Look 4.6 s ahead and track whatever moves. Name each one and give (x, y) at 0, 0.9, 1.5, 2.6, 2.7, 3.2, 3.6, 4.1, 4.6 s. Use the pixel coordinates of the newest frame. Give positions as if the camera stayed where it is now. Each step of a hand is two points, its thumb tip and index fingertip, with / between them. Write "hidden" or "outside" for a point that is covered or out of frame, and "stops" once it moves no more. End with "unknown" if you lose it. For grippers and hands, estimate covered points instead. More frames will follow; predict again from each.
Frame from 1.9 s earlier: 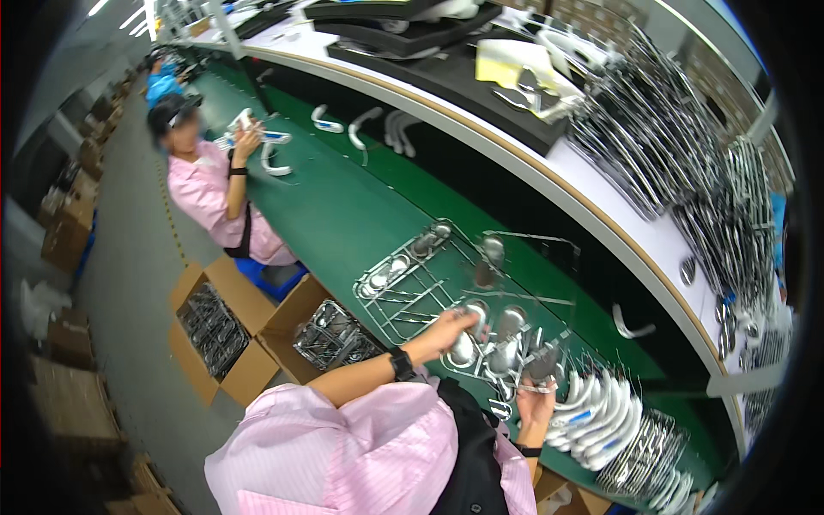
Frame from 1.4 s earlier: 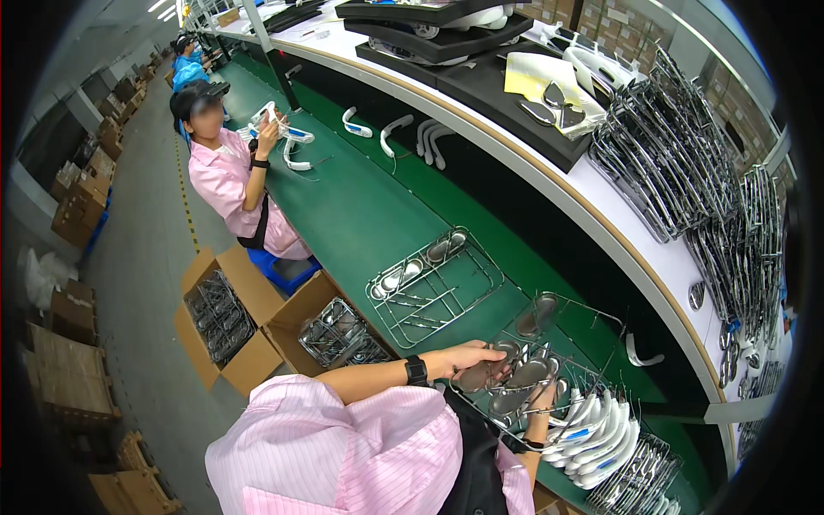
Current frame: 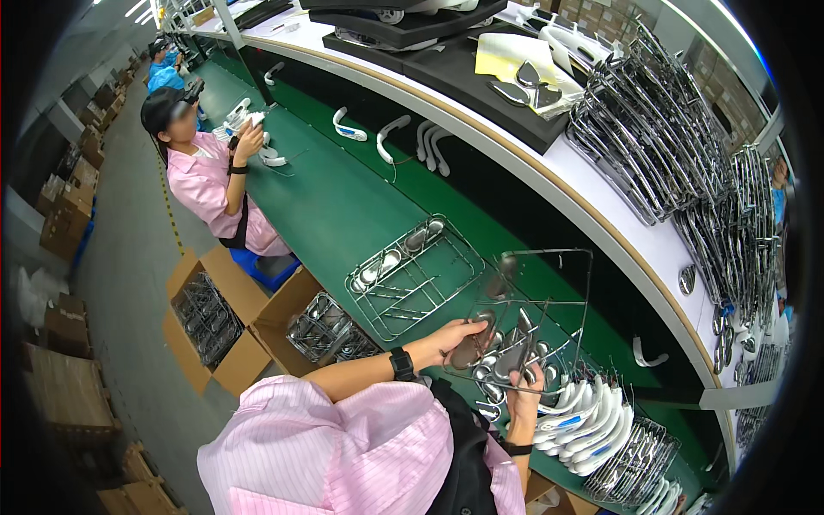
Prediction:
chrome wire rack: (521, 324) (415, 276) stops
curved white housing with blue battery: hidden hidden hidden (670, 448) (636, 479) (528, 383) (488, 307) (545, 316) (560, 325)
chrome teardrop cover: hidden hidden hidden hidden hidden hidden (535, 349) (579, 355) (551, 367)
left hand: (487, 325)/(491, 333) (385, 261)/(374, 262) (370, 310)/(365, 298) (520, 401)/(517, 387) (567, 424)/(570, 410) (517, 397)/(516, 395) (489, 312)/(491, 313) (537, 301)/(556, 324) (552, 328)/(567, 334)
right hand: (512, 370)/(521, 357) (523, 397)/(536, 390) (642, 422)/(645, 420) (696, 374)/(695, 362) (687, 401)/(684, 388) (563, 371)/(548, 369) (527, 348)/(542, 353) (583, 361)/(588, 340) (537, 380)/(571, 363)

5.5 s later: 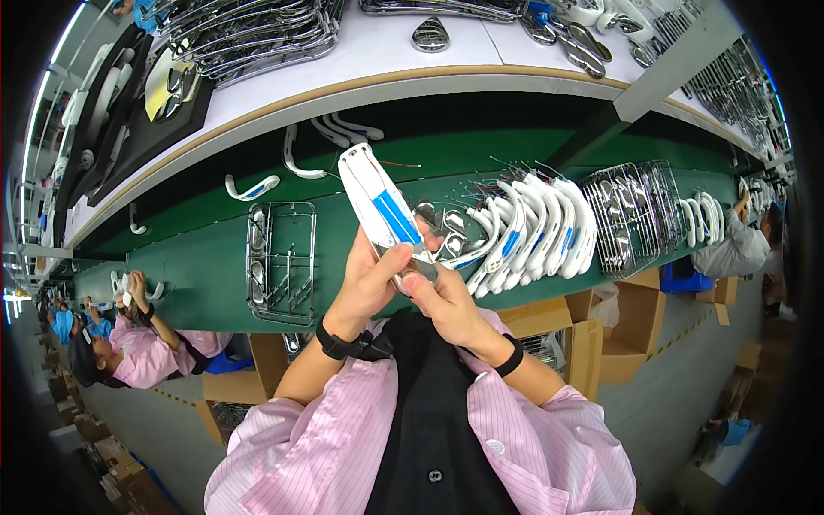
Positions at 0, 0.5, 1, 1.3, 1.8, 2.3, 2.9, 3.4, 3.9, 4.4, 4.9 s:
curved white housing with blue battery: (385, 212) (420, 216) (456, 209) (474, 211) (478, 214) (477, 203) (433, 187) (488, 120) hidden hidden hidden
chrome teardrop cover: (412, 267) (431, 265) (451, 299) (445, 300) (439, 299) (442, 287) (446, 246) hidden hidden hidden hidden
bunch of curved white housings: (345, 129) (345, 129) (345, 129) (345, 129) (345, 129) (345, 129) (345, 129) (345, 129) (396, 139) (440, 151) (392, 223)
left hand: (407, 246)/(399, 196) (386, 212)/(446, 227) (439, 241)/(454, 207) (448, 245)/(474, 218) (448, 241)/(478, 228) (449, 230)/(478, 216) (428, 206)/(447, 202) (374, 250)/(372, 246) (294, 308)/(291, 308) (326, 281)/(324, 274) (363, 250)/(382, 217)
right hand: (410, 278)/(398, 271) (441, 277)/(436, 312) (466, 290)/(470, 280) (461, 297)/(463, 289) (458, 291)/(462, 287) (454, 280)/(458, 278) (432, 255)/(427, 240) (488, 131)/(496, 128) (424, 129)/(439, 109) (477, 191)/(465, 153) (402, 262)/(401, 228)

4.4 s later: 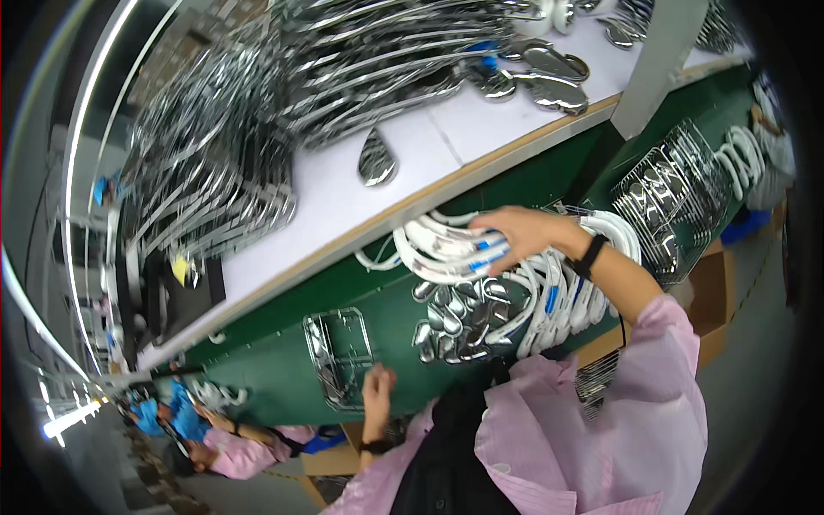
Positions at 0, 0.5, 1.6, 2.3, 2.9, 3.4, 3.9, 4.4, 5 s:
bunch of curved white housings: (445, 250) (392, 375) (507, 343) (584, 276) (560, 274) (538, 284) stops
curved white housing with blue battery: (358, 270) (358, 270) (358, 270) (358, 270) (358, 270) (358, 270) (365, 315) (373, 364) (417, 419)
curved white housing with blue battery: (376, 263) (376, 263) (376, 263) (376, 263) (376, 263) (376, 263) (404, 240) (420, 226) (396, 333)
left hand: (386, 377)/(384, 369) (392, 381)/(409, 332) (522, 334)/(532, 316) (584, 249)/(559, 248) (567, 270)/(536, 268) (500, 225)/(489, 226) (441, 238)/(436, 235) (363, 395)/(352, 394) (351, 448)/(341, 447)
right hand: (495, 276)/(474, 236) (431, 379)/(429, 339) (512, 359)/(508, 330) (615, 276)/(632, 256) (607, 267)/(631, 253) (556, 230)/(561, 218) (504, 187)/(512, 185) (447, 238)/(445, 218) (402, 330)/(393, 327)

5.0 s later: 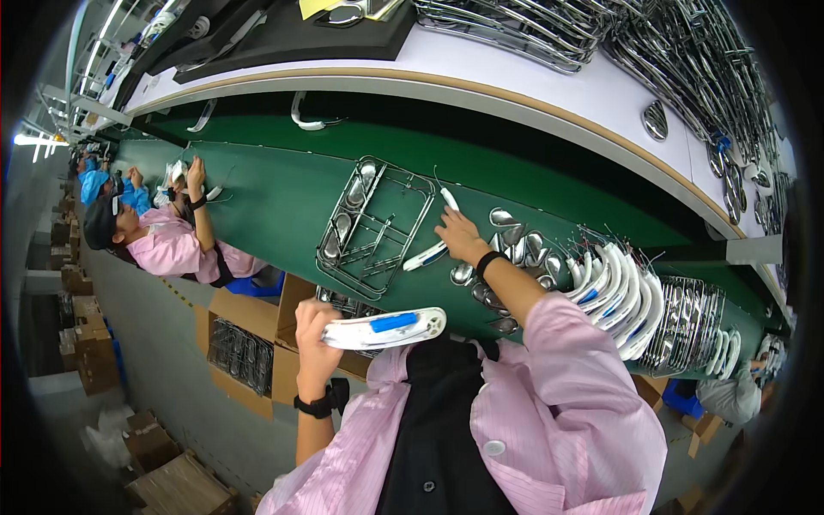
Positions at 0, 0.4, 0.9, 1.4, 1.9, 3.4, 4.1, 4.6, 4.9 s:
curved white housing with blue battery: (384, 328) (439, 261) (396, 220) (410, 202) (439, 205) (426, 242) (493, 247) (521, 219) (525, 184)
chrome teardrop cover: hidden (497, 215) (500, 200) (504, 185) (466, 266) (438, 323) (458, 322) (490, 277) hidden
left hand: (347, 327)/(338, 319) (417, 229)/(421, 195) (395, 210)/(405, 207) (401, 189)/(414, 182) (454, 235)/(451, 203) (438, 344)/(459, 225) (453, 269)/(505, 267) (504, 248)/(511, 230) (439, 210)/(445, 186)
right hand: (446, 237)/(439, 227) (461, 259)/(453, 259) (492, 222)/(489, 199) (503, 199)/(526, 193) (453, 283)/(483, 260) (426, 345)/(452, 311) (470, 323)/(474, 311) (499, 262)/(503, 242) (518, 218)/(533, 199)

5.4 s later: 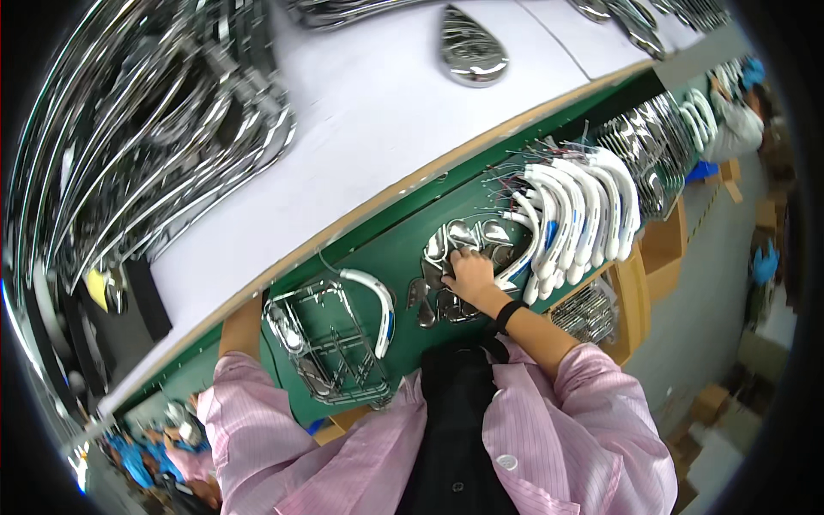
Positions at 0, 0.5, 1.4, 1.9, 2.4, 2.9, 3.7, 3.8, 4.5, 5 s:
curved white housing with blue battery: (430, 212) (467, 200) stops
curved white housing with blue battery: (382, 306) (382, 306) (382, 306) (382, 306) (382, 306) (382, 306) (382, 306) (381, 290) (366, 347) (366, 374)
curved white housing with blue battery: (258, 303) (314, 269) (362, 493) (369, 506) outside (401, 511) (394, 212) (389, 202) (408, 220) (408, 220)
chrome teardrop cover: (461, 257) (476, 281) (426, 430) (432, 428) (435, 440) (434, 437) hidden hidden hidden hidden
chrome teardrop cover: hidden hidden hidden hidden hidden hidden hidden hidden (454, 261) (442, 411)
left hand: (285, 223)/(277, 216) (306, 252)/(315, 245) (402, 431)/(379, 388) (412, 435)/(374, 393) (419, 454)/(379, 405) (386, 431)/(421, 370) (401, 324)/(379, 301) (396, 336)/(377, 317) (387, 355)/(382, 332) (365, 407)/(398, 365)
right hand: (447, 274)/(458, 256) (482, 270)/(468, 265) (433, 432)/(436, 420) (442, 435)/(447, 408) (433, 446)/(434, 430) (446, 434)/(447, 423) (414, 221)/(425, 195) (402, 213)/(411, 186) (454, 275)/(452, 260) (463, 418)/(444, 398)

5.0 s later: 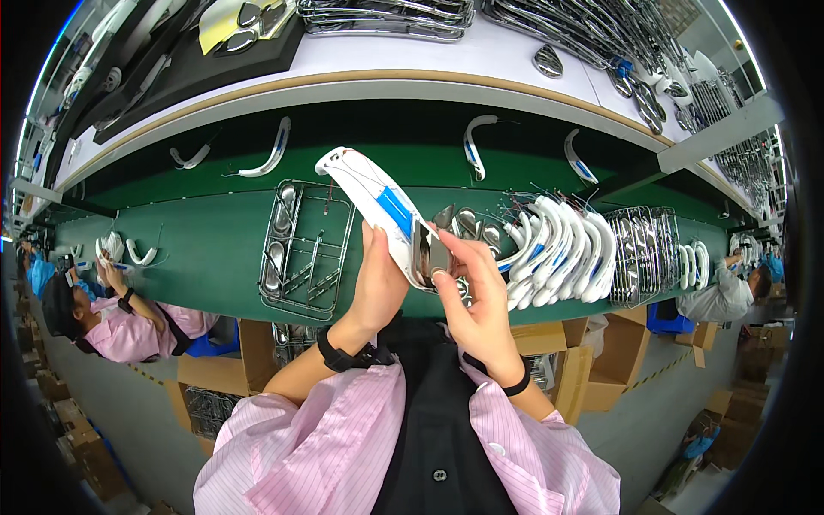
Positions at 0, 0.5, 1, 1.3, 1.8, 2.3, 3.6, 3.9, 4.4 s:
curved white housing with blue battery: (381, 206) (387, 212) (398, 213) (388, 211) (384, 213) (413, 203) hidden (503, 132) (503, 132)
chrome teardrop cover: (431, 254) (424, 264) (418, 277) (411, 273) (412, 275) (411, 272) hidden hidden hidden
curved white housing with blue battery: (273, 153) (273, 153) (273, 153) (273, 153) (273, 153) (273, 153) hidden (388, 128) (389, 206)
left hand: (366, 224)/(411, 210) (395, 254)/(403, 217) (412, 258)/(411, 219) (408, 254)/(408, 217) (401, 257)/(412, 220) (389, 231)/(408, 200) (359, 166)/(351, 159) (344, 153)/(346, 141) (349, 224)/(342, 208)
right hand: (443, 275)/(443, 235) (426, 296)/(449, 247) (431, 299)/(438, 266) (423, 298)/(432, 263) (411, 290)/(406, 304) (435, 267)/(449, 257) (442, 227)/(436, 203) (436, 213)/(441, 193) (404, 235)/(393, 238)

